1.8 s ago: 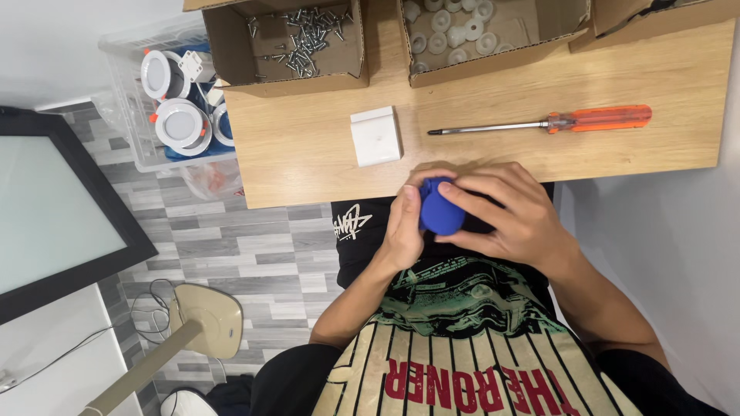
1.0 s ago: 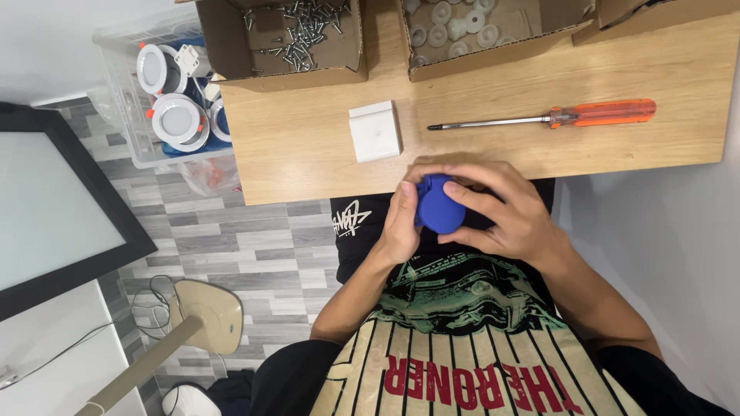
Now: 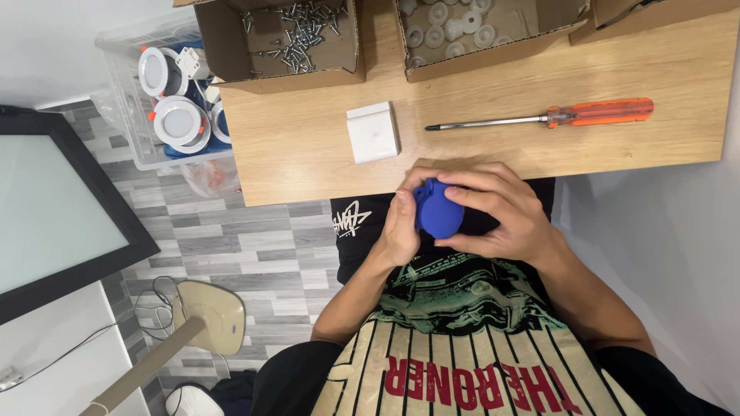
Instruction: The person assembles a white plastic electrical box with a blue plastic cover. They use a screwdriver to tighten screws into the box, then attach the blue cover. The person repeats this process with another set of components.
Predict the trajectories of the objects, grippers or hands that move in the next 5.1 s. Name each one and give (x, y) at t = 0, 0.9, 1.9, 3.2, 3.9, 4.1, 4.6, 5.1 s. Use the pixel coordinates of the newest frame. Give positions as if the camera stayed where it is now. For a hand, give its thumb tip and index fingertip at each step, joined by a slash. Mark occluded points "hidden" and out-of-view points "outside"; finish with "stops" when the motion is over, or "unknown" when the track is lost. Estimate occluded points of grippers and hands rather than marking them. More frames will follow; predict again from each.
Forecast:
blue socket cover with hinged lid: (438, 209) (449, 212) (444, 199) (452, 186) (383, 40) hidden hidden hidden
white plastic electrical box: (372, 132) (372, 132) (372, 132) (372, 132) (372, 132) (372, 132) (370, 135) (402, 160)
left hand: (397, 188)/(451, 180) (404, 189)/(462, 192) (469, 236)/(443, 165) (463, 211)/(458, 179) (402, 70)/outside unknown
right hand: (432, 238)/(445, 192) (462, 238)/(457, 193) (467, 201)/(467, 178) (474, 192)/(474, 152) (475, 168)/(483, 142) (415, 178)/(419, 132) (382, 162)/(378, 106) (409, 199)/(416, 126)

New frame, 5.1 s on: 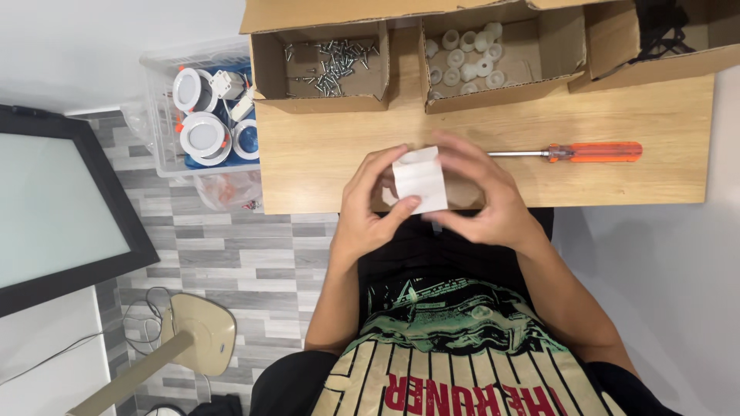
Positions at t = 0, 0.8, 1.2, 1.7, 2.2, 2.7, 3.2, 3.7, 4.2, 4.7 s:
white plastic electrical box: (420, 180) (442, 181) (443, 176) (446, 179) (459, 190) (446, 190) (458, 189) (464, 191) (464, 184) (449, 193)
left hand: (421, 199)/(401, 144) (439, 217)/(418, 151) (444, 212)/(426, 161) (433, 206)/(421, 162) (448, 236)/(427, 160) (439, 231)/(431, 150) (459, 225)/(458, 200) (442, 222)/(441, 161) (459, 224)/(452, 184) (451, 220)/(437, 152)
right hand: (423, 217)/(435, 151) (458, 214)/(464, 137) (451, 208)/(469, 138) (442, 202)/(456, 162) (462, 215)/(478, 148) (456, 207)/(443, 213) (450, 221)/(465, 153) (463, 208)/(448, 202) (469, 201)/(476, 143) (453, 217)/(452, 190)

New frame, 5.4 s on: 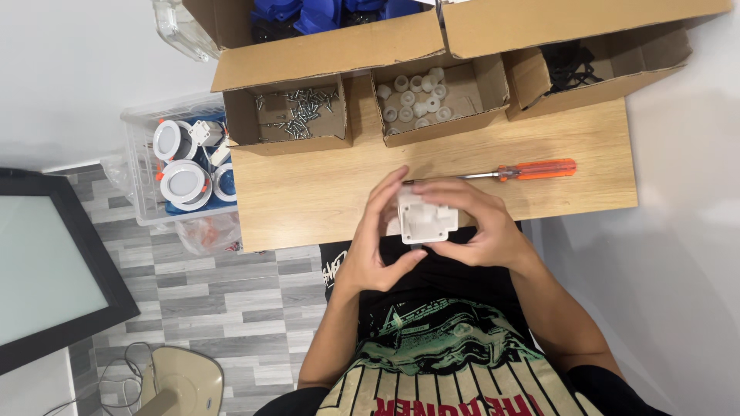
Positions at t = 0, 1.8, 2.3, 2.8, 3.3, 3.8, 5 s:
white box with blue cover attached: hidden (177, 176) (248, 153) (250, 147) (207, 141) (239, 187) (362, 248)
left hand: (428, 251)/(401, 184) (208, 240)/(205, 234) (261, 159)/(248, 139) (264, 159)/(260, 136) (233, 144)/(203, 129) (263, 192)/(222, 162) (372, 242)/(379, 240)

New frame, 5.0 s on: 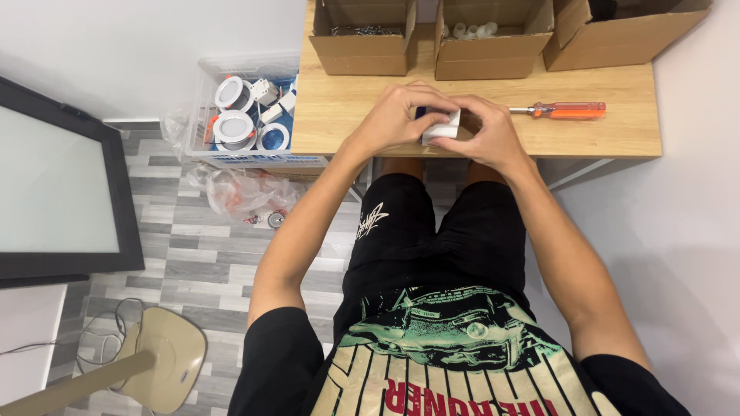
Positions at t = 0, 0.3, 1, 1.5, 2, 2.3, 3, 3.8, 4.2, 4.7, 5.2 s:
white box with blue cover attached: (438, 124) (440, 119) (440, 125) (443, 124) (444, 121) (444, 120) (447, 116) (442, 112) (436, 98) (427, 90) (434, 104)
orange-handled screwdriver: (536, 110) (536, 110) (536, 110) (536, 110) (536, 110) (536, 110) (536, 110) (536, 110) (536, 110) (541, 120) (590, 164)
white plastic cable gland nut: hidden hidden hidden hidden (446, 109) hidden hidden (453, 16) hidden hidden hidden
left hand: (448, 119)/(458, 111) (460, 127)/(462, 113) (456, 121)/(464, 118) (455, 121)/(463, 119) (456, 119)/(462, 113) (457, 125)/(469, 114) (454, 114)/(460, 118) (487, 18)/(479, 14) (460, 114)/(458, 128) (416, 124)/(449, 81) (444, 137)/(433, 95)
right hand: (430, 139)/(441, 105) (434, 136)/(445, 106) (432, 137)/(445, 108) (435, 139)/(448, 111) (435, 139)/(450, 111) (436, 139)/(451, 112) (433, 139)/(447, 110) (435, 144)/(447, 100) (525, 117)/(542, 90) (549, 129)/(563, 113) (624, 169)/(630, 161)

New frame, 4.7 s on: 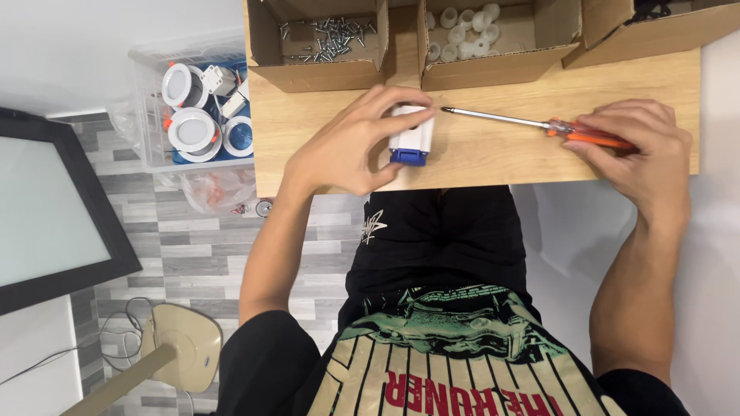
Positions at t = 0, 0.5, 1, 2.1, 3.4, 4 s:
white box with blue cover attached: (410, 135) (421, 152) (435, 163) (442, 146) stops
orange-handled screwdriver: (555, 128) (612, 176) (578, 201) (574, 184) stops
left hand: (400, 165)/(439, 114) (437, 179)/(419, 127) (457, 189)/(430, 146) (464, 169)/(437, 130) stops
right hand: (564, 140)/(583, 120) (655, 190)/(662, 174) (617, 208)/(627, 197) (604, 198)/(608, 176) (613, 174)/(608, 170) (614, 180)/(610, 172)

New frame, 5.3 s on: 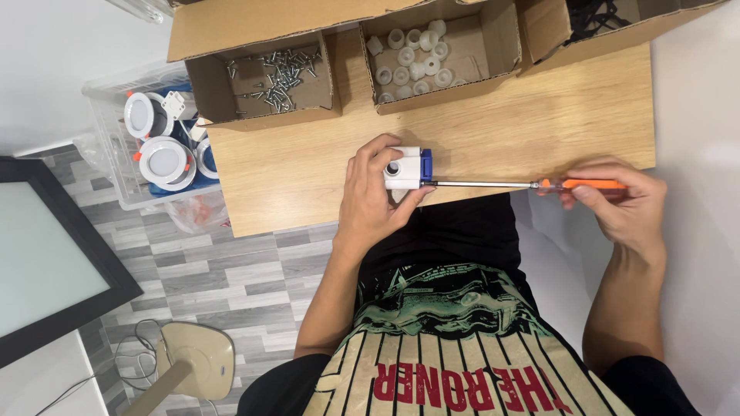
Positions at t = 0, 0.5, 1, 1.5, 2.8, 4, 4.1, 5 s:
orange-handled screwdriver: (543, 185) (543, 186) (543, 185) (545, 188) (546, 192) (503, 208) (503, 210) (563, 187)
small metal screw: hidden hidden (427, 183) (428, 184) (428, 185) (387, 209) (386, 210) hidden
left hand: (432, 187)/(400, 155) (432, 187)/(400, 154) (423, 190)/(399, 155) (422, 191)/(399, 155) (421, 191)/(397, 154) (374, 209)/(389, 170) (369, 207)/(389, 176) (410, 175)/(397, 130)
right hand: (574, 187)/(573, 176) (578, 180)/(572, 174) (581, 174)/(574, 167) (573, 192)/(578, 174) (567, 211)/(587, 182) (520, 227)/(545, 235) (517, 230)/(544, 238) (602, 194)/(600, 183)

